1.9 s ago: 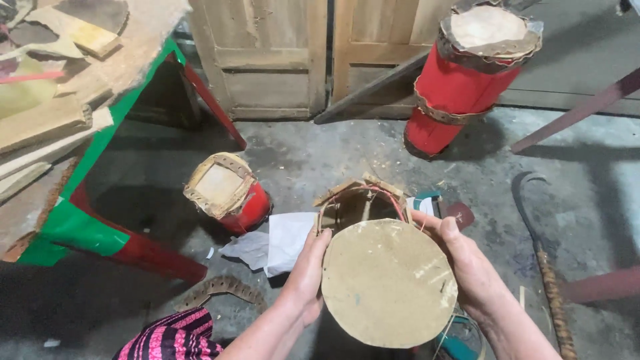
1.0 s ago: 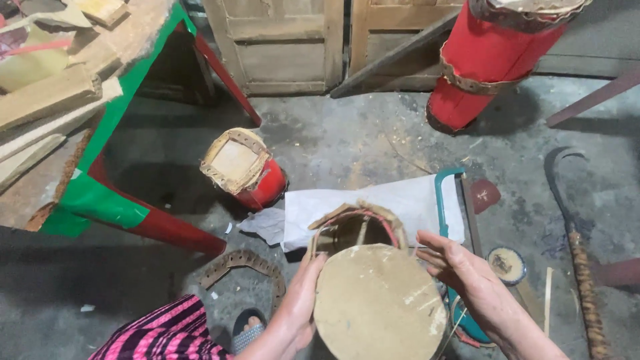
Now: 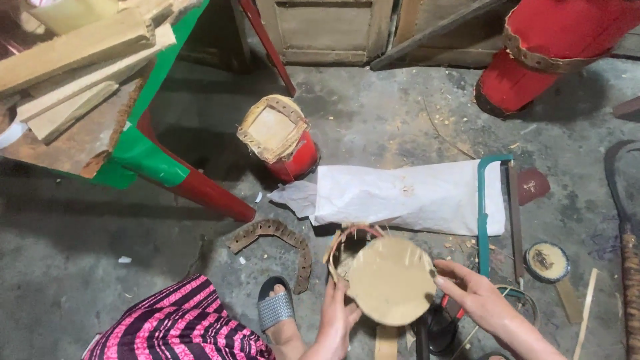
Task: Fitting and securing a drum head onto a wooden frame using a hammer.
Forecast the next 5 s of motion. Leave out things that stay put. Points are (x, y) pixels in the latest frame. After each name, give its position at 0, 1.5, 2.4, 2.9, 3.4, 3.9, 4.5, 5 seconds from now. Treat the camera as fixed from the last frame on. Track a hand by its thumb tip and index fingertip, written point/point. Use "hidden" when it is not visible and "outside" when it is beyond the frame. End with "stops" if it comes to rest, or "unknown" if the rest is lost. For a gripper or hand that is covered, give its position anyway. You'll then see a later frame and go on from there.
drum frame with round tan head: (388, 278) (362, 260) (365, 260) (368, 259) (369, 259) (365, 259) (358, 259) (362, 262)
claw hammer: (422, 338) (422, 338) (422, 338) (422, 338) (419, 289) (431, 267) (375, 243) (382, 246)
left hand: (340, 285)/(340, 274) (346, 246)/(342, 222) (361, 247)/(351, 220) (366, 251)/(352, 222) (368, 251)/(360, 224) stops
right hand: (441, 281)/(435, 267) (365, 229)/(363, 218) (363, 226)/(364, 221) (422, 253)/(429, 244) (415, 309)/(428, 291) (427, 282)/(443, 277) (384, 265)/(398, 242) (390, 267)/(403, 244)

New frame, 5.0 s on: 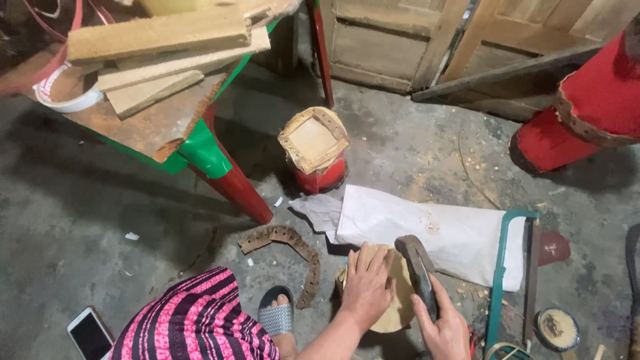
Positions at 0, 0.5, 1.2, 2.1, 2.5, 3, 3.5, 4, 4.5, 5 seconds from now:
drum frame with round tan head: (386, 290) (384, 287) (384, 286) (389, 287) (385, 284) (391, 291) (409, 293) (413, 295) (410, 295) (405, 294)
claw hammer: (422, 281) (420, 279) (418, 272) (432, 279) (453, 288) (451, 295) (480, 300) (482, 306) (451, 299) (448, 297)
left hand: (391, 279)/(387, 248) (391, 280)/(383, 249) (390, 280)/(384, 249) (388, 280)/(383, 249) (367, 262)/(362, 239) (364, 267)/(364, 262) (384, 277)/(375, 251) (409, 264)/(405, 250) (405, 254)/(402, 255) (400, 254)/(400, 254)
right hand: (415, 301)/(430, 280) (415, 302)/(429, 281) (413, 297)/(426, 275) (422, 301)/(438, 281) (430, 299)/(438, 296) (430, 302)/(432, 297) (455, 307)/(461, 301) (455, 322)/(465, 309) (432, 321)/(451, 306) (434, 319)/(453, 303)

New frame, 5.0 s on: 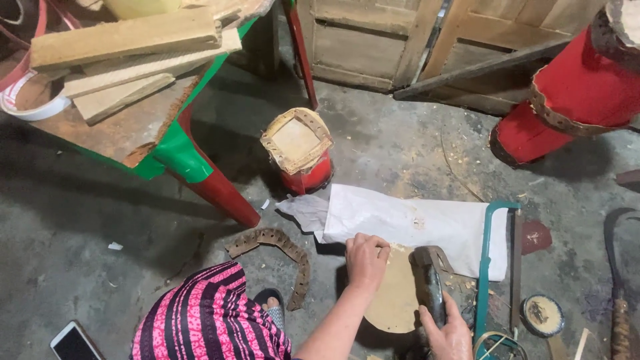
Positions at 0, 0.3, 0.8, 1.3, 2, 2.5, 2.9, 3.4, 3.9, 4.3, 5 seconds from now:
claw hammer: (431, 290) (418, 281) (409, 272) (411, 272) (403, 277) (407, 274) (410, 275) (403, 274) (413, 273) (436, 282) (478, 319)
right hand: (422, 313)/(440, 296) (409, 308)/(426, 287) (404, 299)/(421, 280) (406, 299)/(422, 277) (403, 302)/(418, 279) (407, 302)/(424, 279) (409, 300)/(427, 276) (407, 298)/(425, 275) (410, 295)/(426, 273) (422, 301)/(445, 288) (444, 317)/(459, 310)

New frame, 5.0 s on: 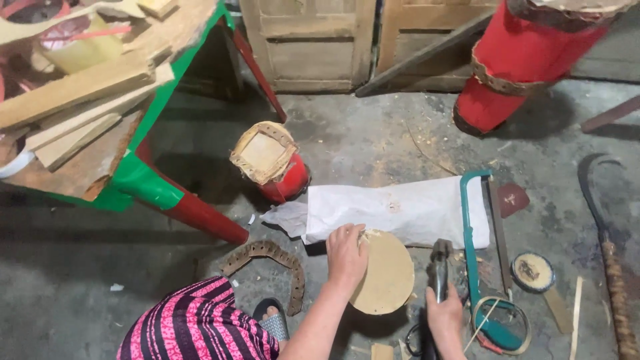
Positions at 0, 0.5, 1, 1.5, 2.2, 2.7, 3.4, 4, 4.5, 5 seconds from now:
claw hammer: (439, 282) (430, 292) (415, 304) (406, 320) (406, 320) hidden hidden hidden hidden hidden
left hand: (363, 245)/(362, 227) (371, 239)/(366, 232) (360, 236)/(356, 238) (365, 239)/(362, 237) (359, 245)/(360, 234) (364, 258)/(367, 252) (361, 267)/(368, 256) (362, 267)/(368, 258) (362, 260)/(365, 249) (361, 256)/(355, 245)
right hand: (429, 292)/(443, 283) (412, 305)/(426, 293) (399, 313)/(411, 301) (433, 271)/(440, 262) (401, 260)/(402, 252) (387, 262)/(388, 240) (382, 267)/(392, 252) (380, 271)/(386, 259) (373, 263)/(377, 245) (392, 249)/(392, 235)

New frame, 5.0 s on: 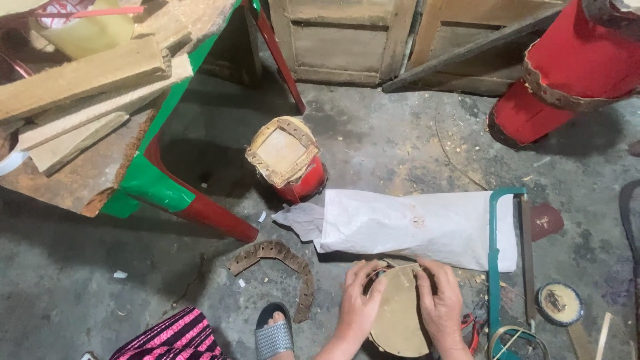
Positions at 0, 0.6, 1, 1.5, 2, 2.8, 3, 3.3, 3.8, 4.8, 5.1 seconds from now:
drum frame with round tan head: (398, 310) (399, 319) (401, 324) (397, 324) (398, 322) (398, 318) (398, 318) (399, 319) (401, 318) (397, 308) (398, 310)
left hand: (384, 281)/(376, 265) (402, 314)/(395, 297) (388, 302)/(394, 296) (385, 302)/(403, 296) (397, 316)/(400, 298) (402, 313)/(408, 300) (401, 314)/(408, 299) (402, 314)/(409, 299) (401, 311)/(407, 297) (388, 287)/(383, 261) (385, 285)/(381, 259)
right hand: (419, 277)/(420, 262) (417, 308)/(421, 296) (429, 311)/(431, 303) (417, 308)/(416, 299) (413, 310)/(414, 301) (418, 309)/(420, 304) (418, 310)/(422, 306) (418, 310)/(423, 306) (420, 309)/(422, 301) (399, 274)/(398, 268) (397, 271)/(394, 260)

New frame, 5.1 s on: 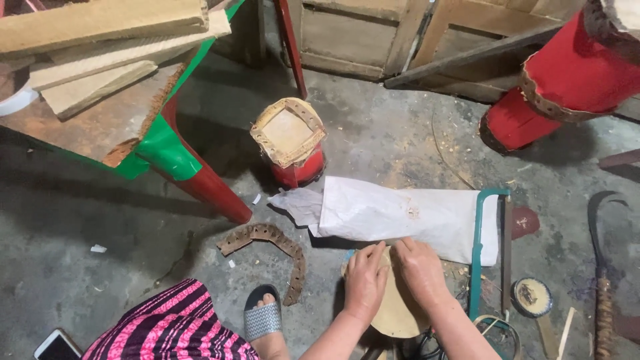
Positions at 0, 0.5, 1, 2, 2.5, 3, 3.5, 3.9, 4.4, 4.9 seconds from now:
claw hammer: hidden hidden hidden hidden hidden hidden (437, 286) (437, 286) (430, 294) (465, 309)
left hand: (385, 269)/(383, 244) (382, 280)/(379, 264) (382, 279)/(386, 269) (381, 280)/(375, 261) (381, 276)/(379, 258) (381, 268)/(382, 255) (389, 256)/(388, 251) (390, 253)/(388, 248) stops
right hand: (398, 256)/(396, 246) (397, 268)/(398, 263) (401, 270)/(400, 265) (394, 257)/(397, 256) (392, 263)/(392, 256) (394, 265)/(388, 253) (400, 264)/(389, 252) (455, 278)/(457, 270) (411, 305)/(419, 302) (457, 312)/(466, 318)

